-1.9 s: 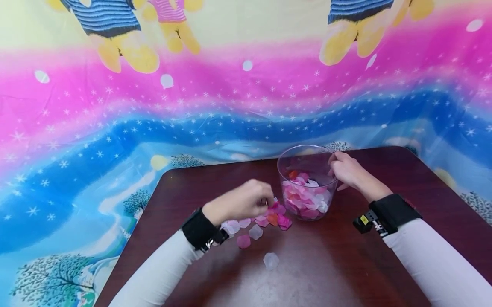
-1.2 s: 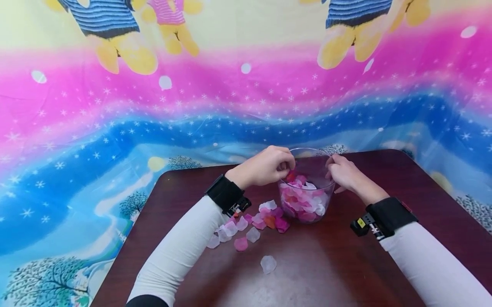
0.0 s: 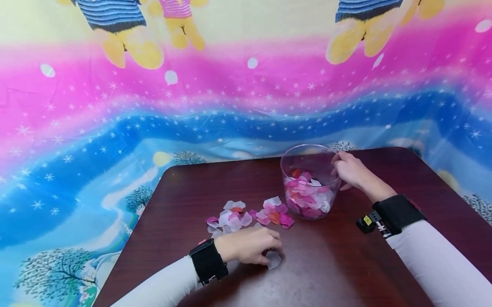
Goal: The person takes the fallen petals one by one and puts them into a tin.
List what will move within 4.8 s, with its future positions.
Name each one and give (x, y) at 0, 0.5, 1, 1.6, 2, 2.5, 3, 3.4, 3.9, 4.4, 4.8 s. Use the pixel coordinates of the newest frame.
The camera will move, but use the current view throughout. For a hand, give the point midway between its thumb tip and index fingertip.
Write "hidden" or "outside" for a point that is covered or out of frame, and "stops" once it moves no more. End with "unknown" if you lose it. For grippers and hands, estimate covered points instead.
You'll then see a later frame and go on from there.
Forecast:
white petal: (273, 259) (272, 251) (289, 179) hidden hidden hidden hidden hidden hidden hidden hidden
magenta petal: (286, 221) (286, 221) (286, 221) (286, 221) (286, 221) (286, 221) (287, 223) (288, 210) (291, 189) (294, 162) (309, 176)
left hand: (278, 260) (278, 255) (291, 180) (302, 168) (280, 168) (288, 217) (292, 230) (291, 231) (279, 207) (292, 165) (308, 172)

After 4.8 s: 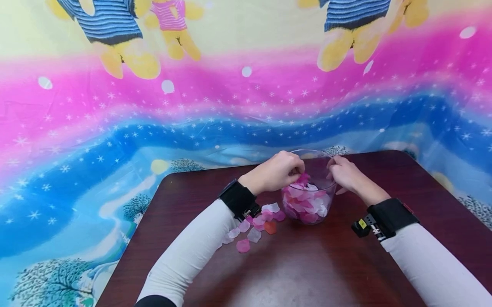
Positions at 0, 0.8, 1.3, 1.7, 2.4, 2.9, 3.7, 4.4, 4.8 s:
clump of pink and white petals: (272, 211) (272, 211) (272, 211) (274, 218) (263, 200) (270, 170) (297, 174) hidden hidden
left hand: (302, 175) (268, 195) (272, 211) (270, 215) (261, 197) (269, 166) (297, 171) (279, 172) (263, 213)

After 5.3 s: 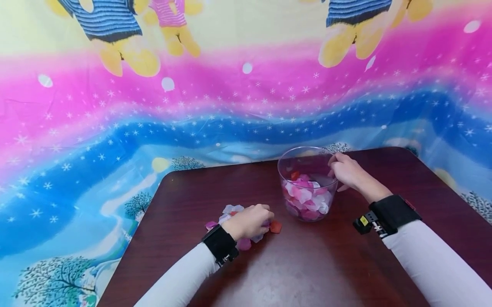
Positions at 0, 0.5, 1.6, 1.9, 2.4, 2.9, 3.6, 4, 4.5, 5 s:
light pink petal: (266, 223) hidden (298, 166) hidden hidden hidden hidden hidden hidden hidden
orange-red petal: (275, 227) (275, 227) (275, 227) (275, 227) (275, 227) (276, 227) (273, 217) (288, 173) (297, 191) (297, 191)
left hand: (272, 228) (271, 224) (297, 171) (299, 172) (267, 188) (277, 224) (274, 216) (287, 173) (300, 169) (260, 182)

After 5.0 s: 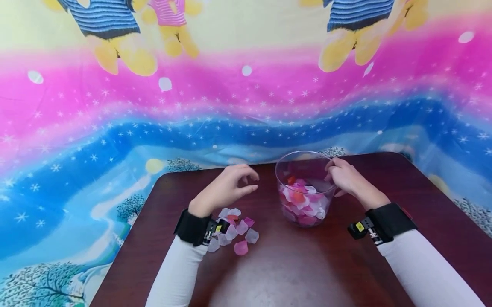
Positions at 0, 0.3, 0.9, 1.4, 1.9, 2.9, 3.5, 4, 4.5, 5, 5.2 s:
pale pink petal: (241, 228) (241, 228) (241, 228) (241, 228) (236, 229) (238, 234) (239, 230) (257, 173) (286, 178) hidden hidden
left hand: (258, 185) (238, 193) (235, 204) (246, 222) (241, 225) (240, 225) (242, 230) (256, 178) (285, 180) (237, 180) (221, 191)

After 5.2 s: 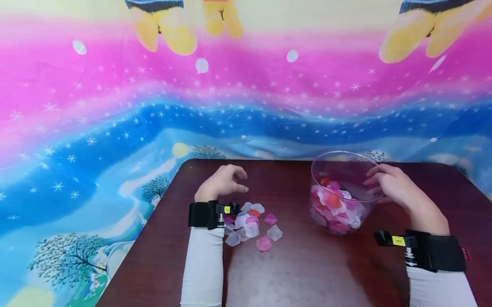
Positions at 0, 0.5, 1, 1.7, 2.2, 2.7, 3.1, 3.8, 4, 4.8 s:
white petal: (247, 207) (247, 207) (248, 207) (249, 187) (272, 172) (328, 180) (329, 187) hidden hidden hidden
white petal: (258, 208) (258, 208) (258, 208) (266, 197) (272, 201) stops
left hand: (249, 185) (246, 204) (244, 208) (245, 186) (270, 171) (324, 180) (326, 184) (283, 171) (278, 180) (271, 200)

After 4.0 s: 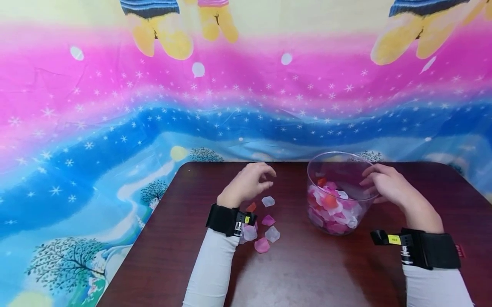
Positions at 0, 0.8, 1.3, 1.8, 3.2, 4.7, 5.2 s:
white petal: (268, 201) (269, 201) (268, 204) (265, 187) hidden hidden hidden
red petal: (251, 207) (251, 207) (251, 207) (251, 207) (251, 207) (254, 210) (251, 179)
left hand: (275, 181) (269, 201) (267, 201) (269, 187) (317, 184) (253, 211) (253, 182)

